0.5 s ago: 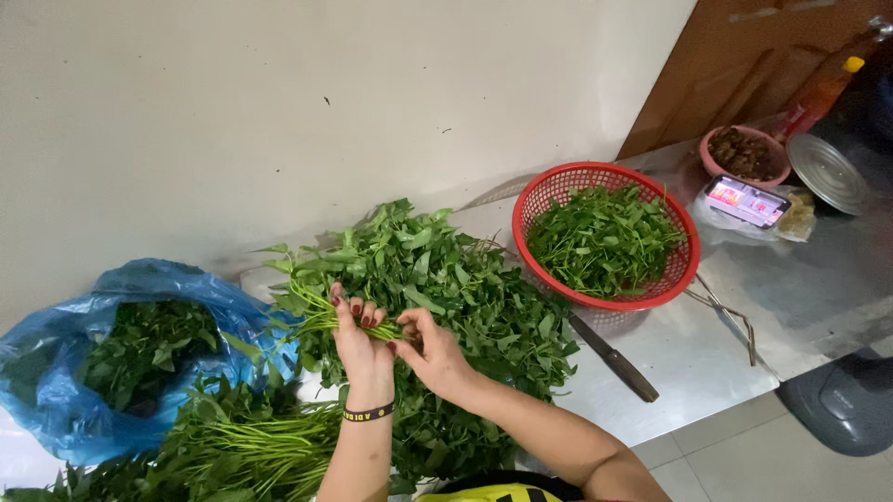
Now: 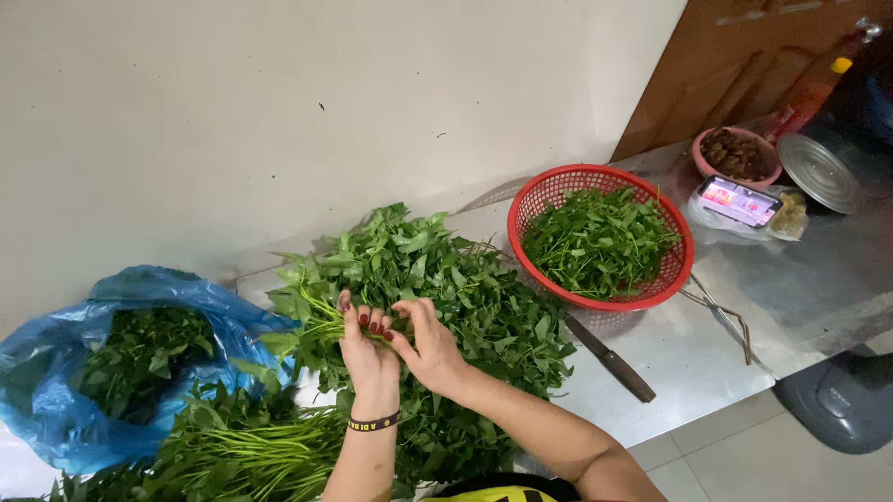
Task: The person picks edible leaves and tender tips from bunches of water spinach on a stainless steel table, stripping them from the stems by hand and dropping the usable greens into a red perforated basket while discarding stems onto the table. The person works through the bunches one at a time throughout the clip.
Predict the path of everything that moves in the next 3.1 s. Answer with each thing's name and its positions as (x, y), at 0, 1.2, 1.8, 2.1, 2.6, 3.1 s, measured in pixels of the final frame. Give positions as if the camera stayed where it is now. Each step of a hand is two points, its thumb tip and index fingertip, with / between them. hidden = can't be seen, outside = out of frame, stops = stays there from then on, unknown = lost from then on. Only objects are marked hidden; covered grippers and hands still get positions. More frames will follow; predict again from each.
small bunch of water spinach: (322, 321) (322, 316) (338, 313) (345, 312) (325, 300) (196, 383)
left hand: (348, 305)/(350, 292) (346, 302)/(348, 290) (366, 307)/(381, 297) (372, 312)/(383, 300) (355, 297)/(354, 277) (231, 426)/(225, 423)
right hand: (391, 335)/(398, 305) (380, 339)/(378, 295) (392, 314)/(381, 290) (399, 308)/(387, 294) (375, 338)/(372, 318) (254, 399)/(249, 378)

